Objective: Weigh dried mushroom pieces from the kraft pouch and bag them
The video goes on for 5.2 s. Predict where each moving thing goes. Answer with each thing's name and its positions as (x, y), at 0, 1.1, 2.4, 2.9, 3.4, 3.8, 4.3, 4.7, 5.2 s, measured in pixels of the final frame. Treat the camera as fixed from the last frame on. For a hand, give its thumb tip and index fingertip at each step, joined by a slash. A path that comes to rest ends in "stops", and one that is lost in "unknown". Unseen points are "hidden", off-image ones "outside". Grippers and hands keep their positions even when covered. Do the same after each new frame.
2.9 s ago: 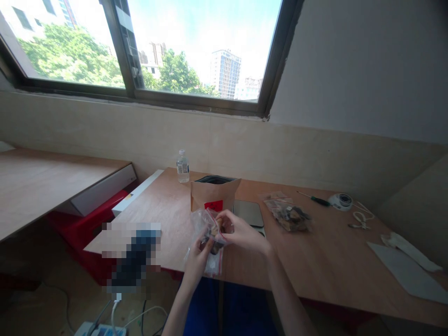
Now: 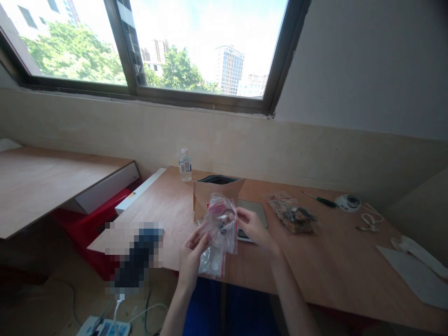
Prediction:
clear zip bag with red seal: (220, 224) (203, 214) (222, 225) (219, 240) (214, 241) (215, 245) (210, 251) stops
clear zip bag with red seal: (299, 217) (299, 217) (299, 217) (299, 217) (299, 217) (304, 218) (269, 264) (244, 249) (238, 248)
small dried mushroom piece: (224, 221) (207, 224) hidden hidden hidden hidden hidden hidden hidden
left hand: (210, 234)/(207, 222) (197, 231)/(194, 222) (204, 236)/(205, 224) (216, 231)/(217, 233) (204, 227)/(200, 226) (223, 243)/(223, 234) (260, 255)/(262, 262) (238, 237)/(235, 244) (233, 235)/(231, 242)
right hand: (228, 214)/(225, 216) (215, 219)/(210, 221) (229, 203)/(229, 204) (232, 219)/(227, 228) (274, 209)/(277, 208) (304, 212)/(301, 208) (275, 235)/(275, 238) (243, 240)/(242, 240) (237, 239)/(232, 244)

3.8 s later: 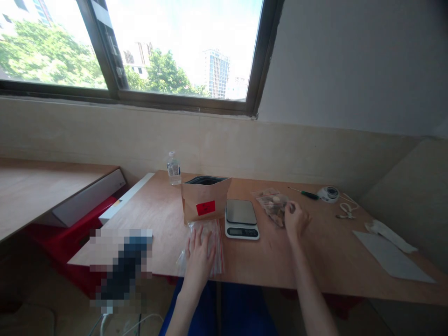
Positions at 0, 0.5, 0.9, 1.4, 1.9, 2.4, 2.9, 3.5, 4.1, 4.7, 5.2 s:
clear zip bag with red seal: (204, 245) (196, 250) (196, 250) (196, 250) (196, 250) (196, 250) (196, 250) (196, 250) hidden hidden hidden
clear zip bag with red seal: (288, 212) (252, 256) (228, 244) (223, 244) (223, 247) (222, 247) (246, 238) (230, 230) (211, 229) (194, 226) (198, 226)
dark dried mushroom slice: hidden hidden hidden hidden hidden hidden hidden hidden (216, 233) (210, 176) hidden
left hand: (214, 243)/(213, 234) (246, 249)/(248, 256) (226, 235)/(223, 242) (221, 233)/(220, 241) (222, 235)/(222, 244) (224, 238)/(227, 248) (224, 241)/(225, 259) (222, 239)/(217, 225) (208, 234)/(211, 227) (189, 231)/(197, 223) (196, 233)/(199, 222)
right hand: (288, 207)/(287, 203) (260, 230)/(260, 233) (230, 237)/(230, 237) (224, 237)/(220, 242) (226, 238)/(221, 242) (228, 240)/(225, 244) (269, 223)/(270, 225) (250, 226)/(245, 218) (211, 227)/(208, 222) (205, 178)/(206, 170) (208, 187)/(205, 189)

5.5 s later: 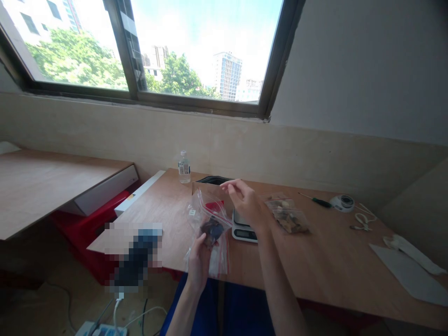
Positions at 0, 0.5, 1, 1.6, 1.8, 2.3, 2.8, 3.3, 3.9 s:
clear zip bag with red seal: (209, 221) (210, 217) (211, 216) (206, 217) (205, 217) (203, 216) (204, 214) (202, 214) (197, 214)
brown dried mushroom pieces: hidden (213, 225) (220, 209) (213, 203) (224, 172) hidden hidden hidden hidden
dark dried mushroom piece: hidden hidden hidden (218, 214) (215, 211) (213, 211) (216, 212) (223, 172) hidden
left hand: (206, 231)/(209, 219) (212, 232)/(210, 220) (211, 229)/(209, 218) (207, 229)/(204, 221) (205, 229)/(203, 221) (203, 229)/(200, 220) (207, 232)/(201, 228) (203, 230)/(199, 223) (203, 231)/(199, 226)
right hand: (229, 186)/(220, 187) (214, 232)/(207, 227) (219, 207)/(214, 203) (218, 200)/(214, 194) (229, 174)/(228, 167) (227, 187)/(219, 174) (218, 212)/(214, 207) (229, 173)/(225, 167) (213, 229)/(209, 221)

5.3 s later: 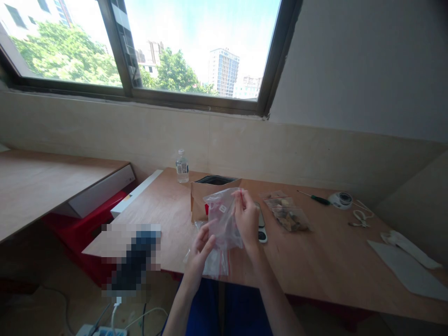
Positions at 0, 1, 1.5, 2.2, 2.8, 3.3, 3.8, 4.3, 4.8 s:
clear zip bag with red seal: (225, 218) (211, 245) (204, 250) stops
clear zip bag with red seal: (292, 217) (290, 216) (264, 255) (239, 245) (232, 244) (231, 241) (268, 231) (241, 235) (241, 238)
tan dried mushroom pieces: hidden hidden hidden hidden hidden hidden (265, 228) (234, 240) (235, 248)
left hand: (214, 235)/(216, 223) (206, 239)/(208, 226) (241, 250)/(244, 231) (240, 243)/(244, 248) (239, 241)/(242, 249) (240, 244)/(241, 253) (235, 239)/(243, 245) (232, 241)/(231, 225) (232, 241)/(236, 231)
right hand: (238, 193)/(232, 197) (287, 219)/(287, 216) (285, 229)/(278, 217) (245, 248)/(244, 248) (244, 242)/(236, 245) (246, 242)/(240, 250) (298, 228)/(287, 225) (266, 233)/(261, 226) (239, 238)/(240, 216)

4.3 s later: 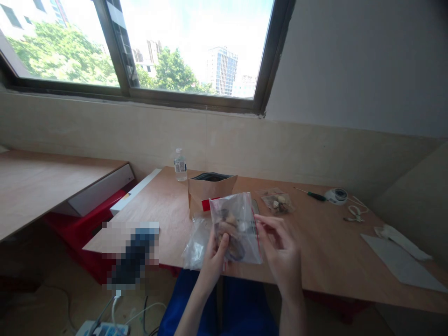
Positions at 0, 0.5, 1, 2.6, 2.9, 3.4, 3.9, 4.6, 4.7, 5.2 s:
clear zip bag with red seal: (235, 229) (235, 231) (219, 227) (206, 220) (206, 212) (209, 217) (213, 221) (205, 221) (205, 220) (199, 219)
tan dried mushroom pieces: (228, 233) (230, 241) (218, 241) (205, 233) (208, 226) (210, 227) (214, 229) (206, 228) (206, 226) (216, 193)
left hand: (226, 234)/(225, 220) (227, 234)/(231, 226) (211, 226)/(213, 217) (195, 227)/(192, 211) (205, 229)/(195, 209) (205, 228)/(203, 217) (204, 227)/(210, 221) (197, 224)/(202, 220) (196, 223)/(202, 220) (186, 224)/(192, 222)
right hand: (257, 225)/(253, 219) (232, 231)/(234, 210) (228, 224)/(229, 211) (218, 183)/(212, 179) (224, 188)/(218, 190) (213, 236)/(202, 209) (209, 223)/(210, 219) (201, 229)/(201, 222) (202, 227)/(203, 219) (223, 191)/(226, 185)

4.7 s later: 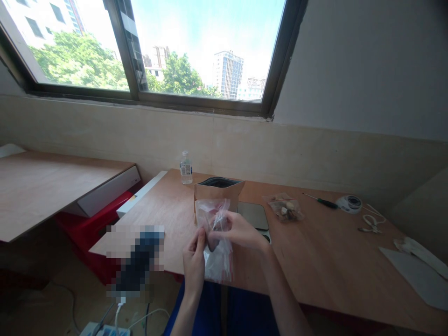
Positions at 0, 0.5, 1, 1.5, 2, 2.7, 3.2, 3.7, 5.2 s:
clear zip bag with red seal: (213, 228) (206, 225) (205, 225) (205, 224) (227, 227) (214, 240) (214, 247) (214, 247) (207, 247)
clear zip bag with red seal: (284, 208) (284, 208) (284, 208) (284, 208) (284, 208) (284, 208) (287, 207) (293, 215) (234, 245)
tan dried mushroom pieces: (214, 234) (225, 200) (215, 183) hidden hidden hidden hidden hidden hidden
left hand: (204, 231)/(210, 227) (193, 231)/(199, 228) (191, 230)/(198, 228) (195, 230)/(201, 228) (213, 234)/(216, 228) (199, 233)/(197, 223) (201, 246)/(200, 250) (225, 253)/(227, 239) (230, 245)/(230, 259)
right hand: (211, 236)/(211, 227) (233, 198)/(235, 191) (219, 183)/(221, 179) (227, 188)/(219, 187) (238, 198)/(241, 194) (263, 213)/(265, 207) (286, 216)/(285, 213) (311, 207)/(307, 203) (228, 253)/(233, 253)

